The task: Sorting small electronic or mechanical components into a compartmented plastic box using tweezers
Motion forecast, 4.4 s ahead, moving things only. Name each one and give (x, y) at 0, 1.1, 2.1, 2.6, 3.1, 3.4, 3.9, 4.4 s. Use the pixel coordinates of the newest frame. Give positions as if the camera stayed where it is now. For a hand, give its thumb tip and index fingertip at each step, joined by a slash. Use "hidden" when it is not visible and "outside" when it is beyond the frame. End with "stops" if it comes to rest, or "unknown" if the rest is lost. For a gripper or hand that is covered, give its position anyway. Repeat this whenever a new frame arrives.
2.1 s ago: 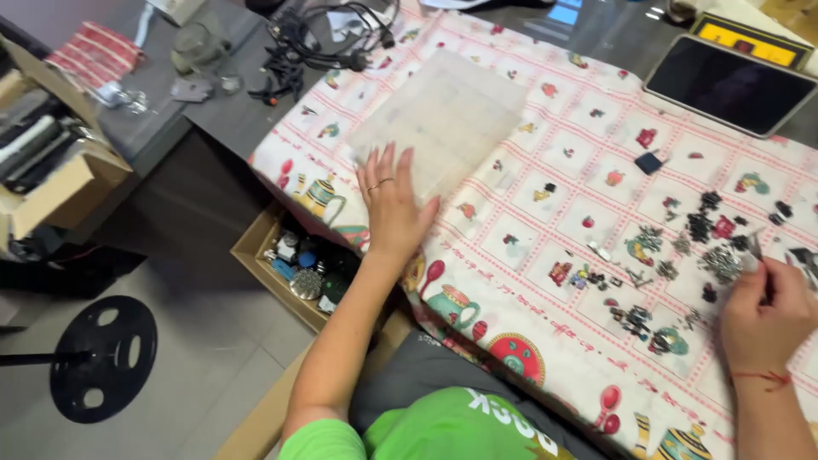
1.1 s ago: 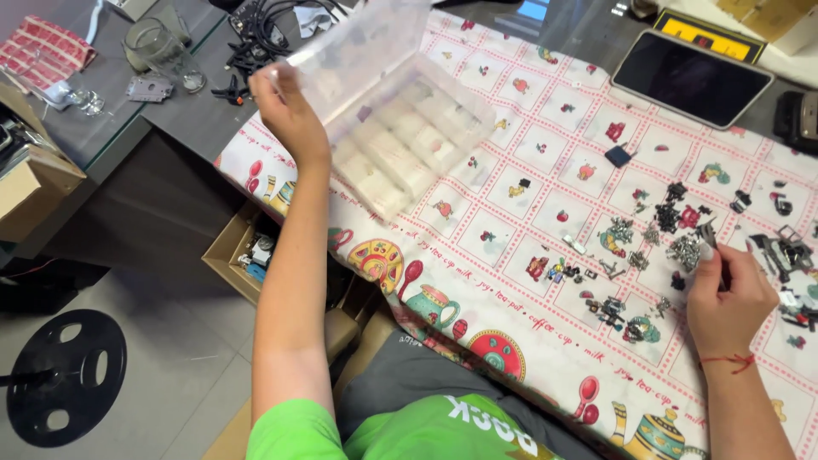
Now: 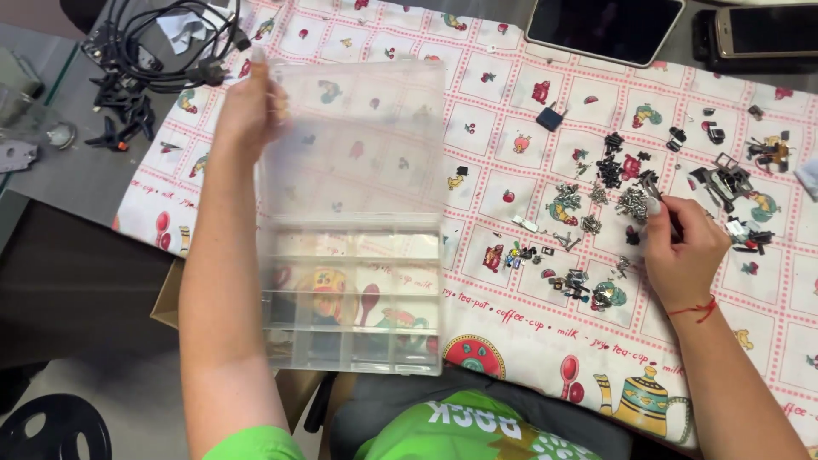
clear plastic compartment box: (354, 220) (404, 221) stops
metal tweezers: (660, 201) (657, 207) (636, 207) (583, 219) (557, 232) (554, 233) (655, 217) (646, 211)
left hand: (257, 49)/(278, 97) (342, 78)/(367, 81) (346, 66)/(382, 76) (348, 65)/(384, 79) (351, 65)/(384, 79) (347, 68)/(379, 79) (352, 65)/(383, 80) (355, 69)/(383, 81)
right hand: (657, 204)/(654, 206) (653, 209)/(658, 194) (626, 206)/(640, 201) (578, 220)/(571, 215) (543, 237)/(550, 226) (542, 231)/(543, 225) (624, 203)/(636, 204) (625, 199)/(630, 201)

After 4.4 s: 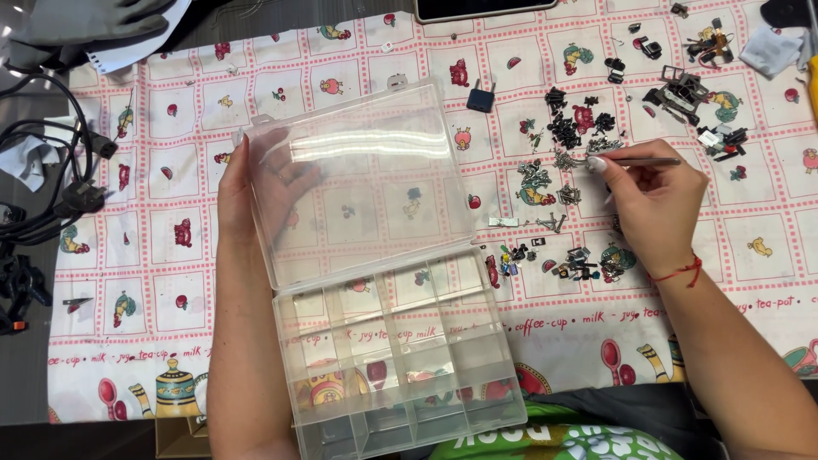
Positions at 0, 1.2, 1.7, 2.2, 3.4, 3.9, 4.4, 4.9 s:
clear plastic compartment box: (378, 267) (366, 261) (341, 206) (343, 208) (340, 210) (341, 210) (345, 207) (348, 208)
metal tweezers: (626, 162) (619, 133) (617, 137) (513, 248) (676, 104) (647, 105) (640, 121) (587, 160)
left hand: (245, 136)/(285, 134) (273, 203)/(281, 205) (242, 155)/(239, 152) (241, 147)/(244, 146) (238, 143)/(236, 164) (241, 145)/(242, 163) stops
right hand: (599, 158)/(605, 158) (583, 130)/(593, 135) (583, 134)/(592, 137) (498, 250)/(492, 248) (641, 92)/(654, 98) (621, 97)/(630, 100) (604, 114)/(616, 113) (562, 166)/(567, 164)

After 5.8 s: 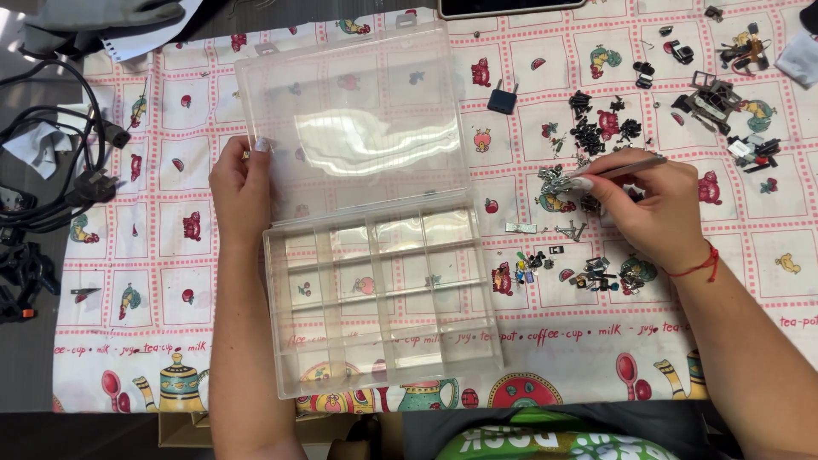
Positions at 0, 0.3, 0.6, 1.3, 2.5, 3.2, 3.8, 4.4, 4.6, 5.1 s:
clear plastic compartment box: (368, 213) (374, 213) (382, 215) (392, 215) (390, 218) (392, 217) (394, 219) (395, 226) stops
metal tweezers: (611, 174) (613, 176) (602, 197) (460, 229) (613, 176) (626, 173) (493, 233) (470, 244) (546, 228) (641, 147)
small dark metal fastener: hidden hidden (525, 205) (403, 238) (429, 242) stops
small silver washer: hidden hidden hidden hidden hidden hidden (439, 234) (419, 251) (426, 259) (426, 259)
left hand: (261, 141)/(269, 158) (268, 140)/(273, 156) (271, 142)/(276, 157) (278, 148)/(273, 124) (282, 156)/(275, 121) (280, 161)/(276, 122) (278, 166)/(274, 124) (280, 172)/(277, 130) (282, 167)/(279, 126) (288, 170)/(286, 125)
right hand: (589, 175)/(589, 175) (587, 177)/(589, 174) (576, 197)/(583, 191) (442, 232)/(441, 227) (590, 176)/(589, 180) (599, 172)/(600, 173) (475, 235)/(467, 230) (455, 246)/(446, 241) (508, 231)/(503, 222) (613, 156)/(610, 146)

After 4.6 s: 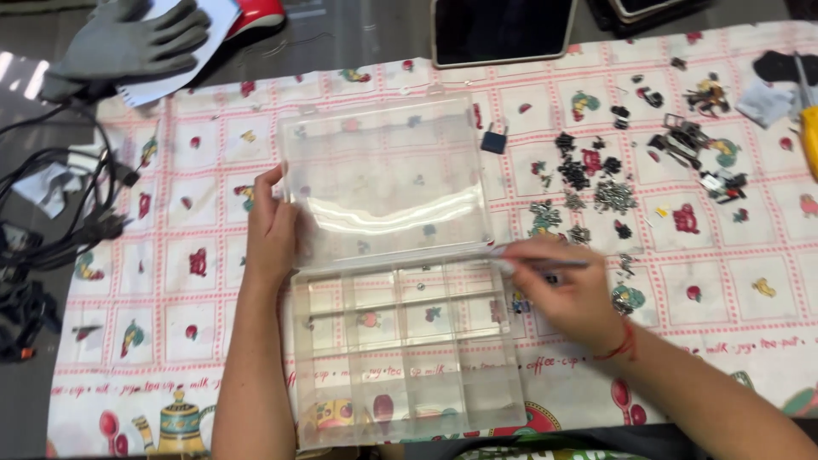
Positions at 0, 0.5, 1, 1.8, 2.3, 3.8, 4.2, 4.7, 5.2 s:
metal tweezers: (537, 262) (619, 185) (611, 189) (505, 292) (551, 258) (616, 181) (535, 253) (504, 289) (570, 238)
small metal ring: hidden hidden hidden hidden hidden hidden (464, 257) (441, 281) hidden
right hand: (501, 266)/(496, 257) (594, 194)/(591, 184) (586, 192)/(587, 186) (485, 296)/(484, 292) (515, 260)/(513, 254) (593, 181)/(597, 183) (519, 256)/(509, 253) (485, 292)/(477, 286) (542, 236)/(537, 232)

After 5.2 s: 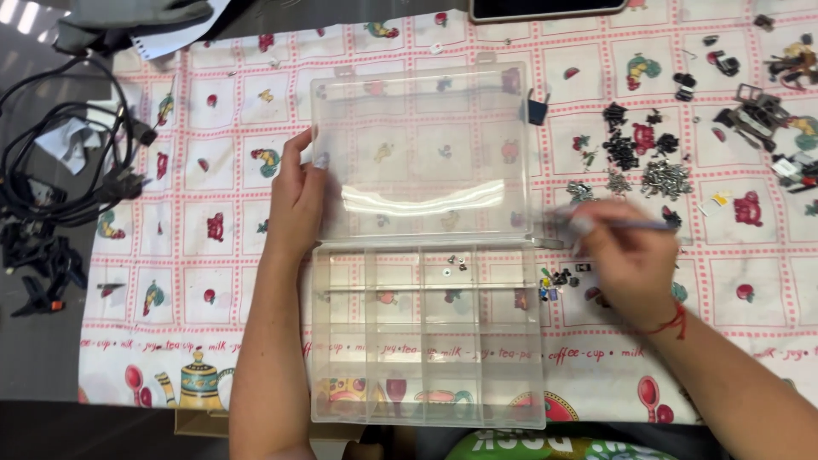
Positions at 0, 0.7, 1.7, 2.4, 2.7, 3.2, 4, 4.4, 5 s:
metal tweezers: (613, 224) (647, 178) (640, 181) (714, 150) (650, 168) (709, 151) (753, 139) stops
right hand: (582, 220)/(576, 214) (624, 170)/(621, 181) (615, 177)/(613, 192) (700, 137)/(698, 154) (627, 163)/(618, 176) (689, 139)/(693, 154) (733, 132)/(736, 146) (736, 125)/(733, 144) (735, 124)/(733, 144)

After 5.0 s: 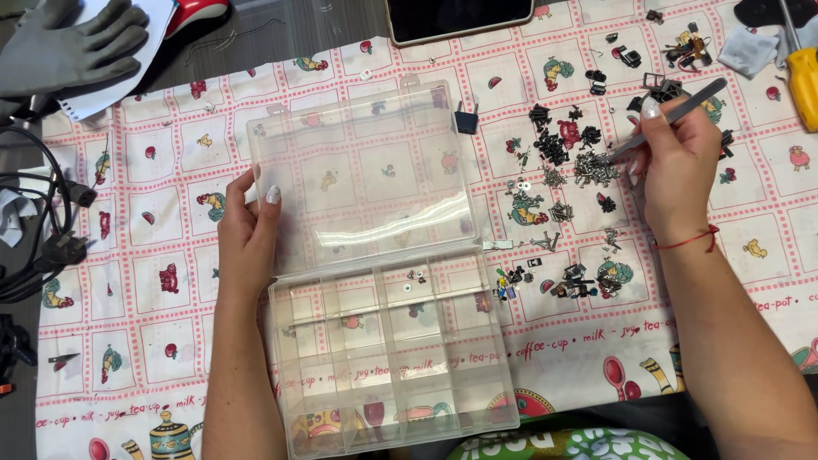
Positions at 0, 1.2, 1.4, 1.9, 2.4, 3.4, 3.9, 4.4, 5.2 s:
metal tweezers: (666, 121) (594, 149) (582, 158) (580, 162) (591, 165) (486, 292) (581, 195) (568, 170) (578, 169)
small metal ring: hidden hidden hidden hidden hidden (429, 288) (414, 280) stops
right hand: (648, 108)/(650, 126) (567, 148)/(573, 150) (556, 164)/(563, 158) (554, 166)/(563, 167) (562, 165)/(570, 162) (474, 302)/(477, 296) (555, 190)/(562, 189) (548, 169)/(551, 168) (558, 163)/(559, 165)

